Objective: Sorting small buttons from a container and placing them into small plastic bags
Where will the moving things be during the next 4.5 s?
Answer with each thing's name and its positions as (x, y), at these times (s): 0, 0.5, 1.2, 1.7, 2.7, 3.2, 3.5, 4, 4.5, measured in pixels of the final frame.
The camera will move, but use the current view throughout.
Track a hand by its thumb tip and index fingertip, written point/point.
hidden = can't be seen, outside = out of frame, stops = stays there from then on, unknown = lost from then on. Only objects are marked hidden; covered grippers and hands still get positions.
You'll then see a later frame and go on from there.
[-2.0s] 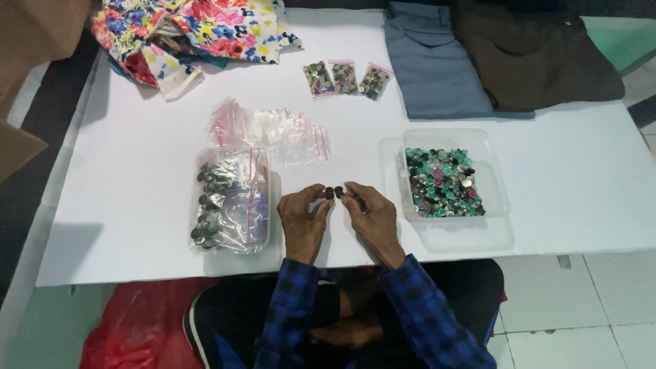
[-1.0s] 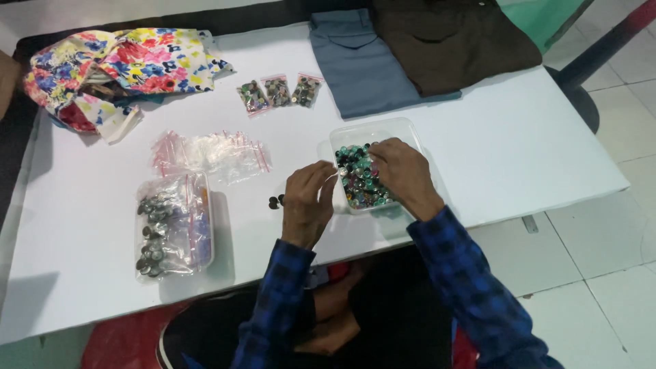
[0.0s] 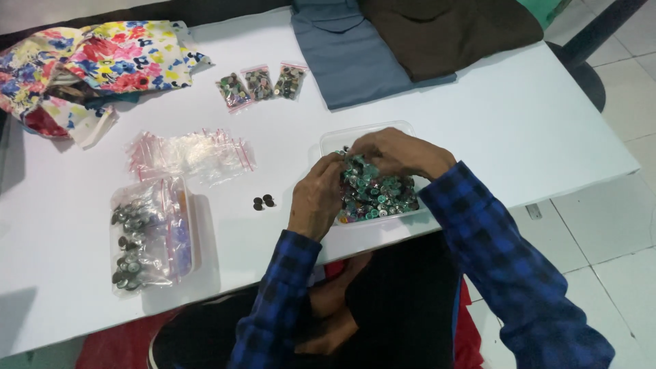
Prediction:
left hand: (338, 171)/(346, 170) (335, 163)/(345, 154) (332, 165)/(343, 155) (333, 162)/(343, 155) (335, 163)/(344, 155) (334, 163)/(345, 155) (336, 164)/(347, 156) (347, 162)/(354, 158) (343, 164)/(352, 161)
right hand: (371, 160)/(349, 156) (375, 154)/(368, 152) (372, 159)/(372, 154) (368, 166)/(365, 156) (360, 154)/(357, 147) (387, 174)/(384, 170) (403, 169)/(391, 166) (403, 166)/(397, 163) (386, 184)/(387, 170)

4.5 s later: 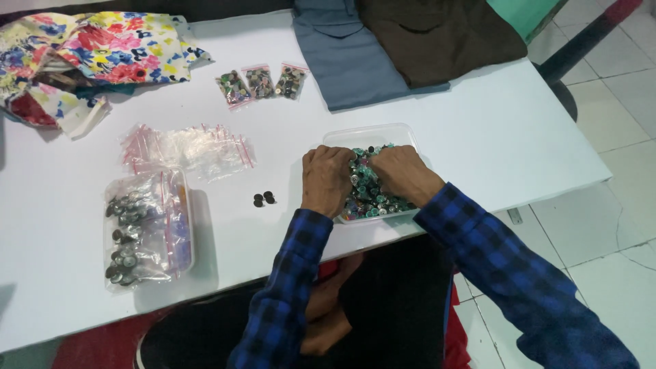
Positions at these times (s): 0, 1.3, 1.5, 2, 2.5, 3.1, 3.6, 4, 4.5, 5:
right hand: (385, 184)/(385, 171) (404, 173)/(401, 162) (403, 184)/(402, 177) (380, 175)/(383, 172) (381, 164)/(369, 160) (393, 171)/(386, 163) (400, 161)/(397, 159) (387, 173)/(382, 163) (386, 160)/(375, 160) (372, 177)/(364, 172)

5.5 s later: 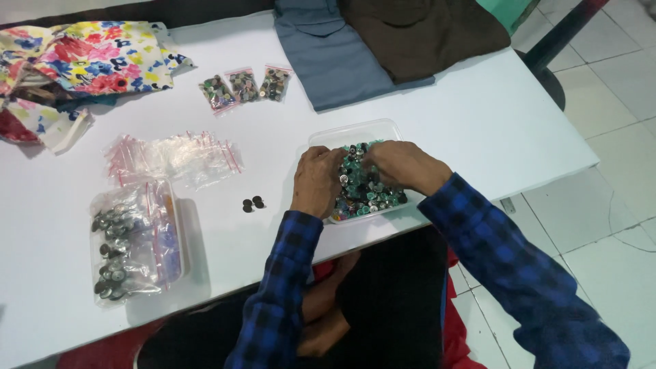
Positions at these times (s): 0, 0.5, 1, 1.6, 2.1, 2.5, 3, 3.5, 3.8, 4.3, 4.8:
left hand: (333, 173)/(344, 158) (342, 164)/(351, 158) (338, 163)/(349, 161) (341, 167)/(350, 163) (350, 166)/(348, 163) (348, 166)/(348, 160) (349, 169)/(351, 159) (345, 169)/(353, 166) (346, 168)/(351, 169) (352, 169)/(352, 165) (347, 159)/(344, 157)
right hand: (381, 168)/(369, 167) (393, 180)/(391, 183) (396, 164)/(382, 168) (375, 162)/(366, 160) (375, 162)/(365, 147) (380, 172)/(380, 168) (356, 167)/(353, 152) (379, 177)/(377, 173) (377, 169)/(379, 169) (363, 165)/(350, 163) (353, 157)/(343, 149)

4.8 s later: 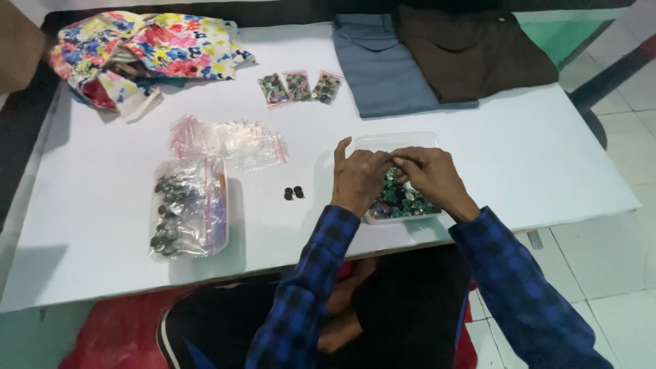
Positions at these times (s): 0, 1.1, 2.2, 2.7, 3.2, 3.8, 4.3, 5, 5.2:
left hand: (388, 163)/(386, 161) (287, 210)/(282, 202) (285, 206)/(279, 195) (288, 214)/(277, 195) (362, 209)/(361, 204) (382, 194)/(393, 189) (379, 182)/(395, 172) (385, 160)/(401, 156) (386, 159)/(401, 158)
right hand: (397, 161)/(388, 152) (297, 205)/(301, 195) (297, 204)/(301, 190) (298, 206)/(304, 191) (414, 184)/(404, 178) (426, 168)/(421, 162) (424, 172)/(426, 167) (427, 161)/(418, 165) (418, 170)/(419, 170)

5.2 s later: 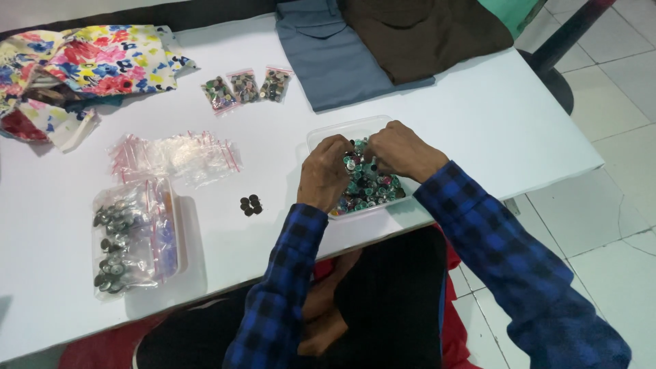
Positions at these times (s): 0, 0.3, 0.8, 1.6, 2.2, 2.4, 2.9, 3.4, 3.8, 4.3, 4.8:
left hand: (337, 155)/(351, 153) (328, 157)/(338, 149) (327, 164)/(340, 159) (328, 168)/(341, 152) (331, 164)/(342, 148) (332, 163)/(345, 151) (336, 165)/(350, 157) (340, 170)/(347, 162) (344, 167)/(349, 160) (352, 163)/(355, 157) (346, 164)/(352, 162)
right hand: (375, 161)/(376, 160) (372, 150)/(370, 153) (364, 146)/(352, 137) (361, 154)/(350, 145) (365, 154)/(354, 149) (358, 138)/(353, 137) (385, 150)/(366, 147) (372, 168)/(370, 163) (362, 160)/(364, 160) (364, 155)/(358, 162) (381, 152)/(361, 150)

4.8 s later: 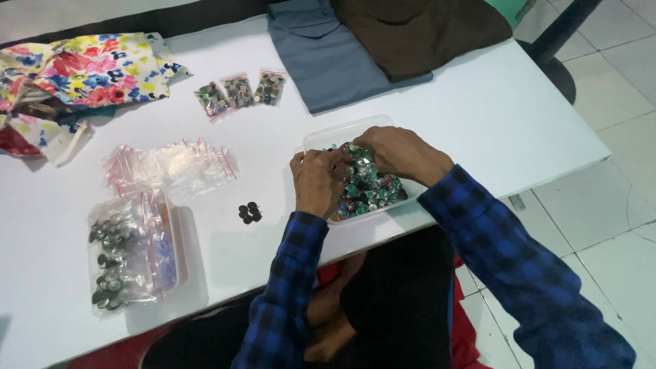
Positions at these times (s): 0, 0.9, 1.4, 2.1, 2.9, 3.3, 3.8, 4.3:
right hand: (376, 152)/(356, 151) (367, 158)/(369, 160) (362, 148)/(357, 146) (361, 166)/(358, 167) (368, 159)/(371, 160) (379, 159)/(364, 153) (382, 161)/(370, 150) (382, 156)/(376, 150)

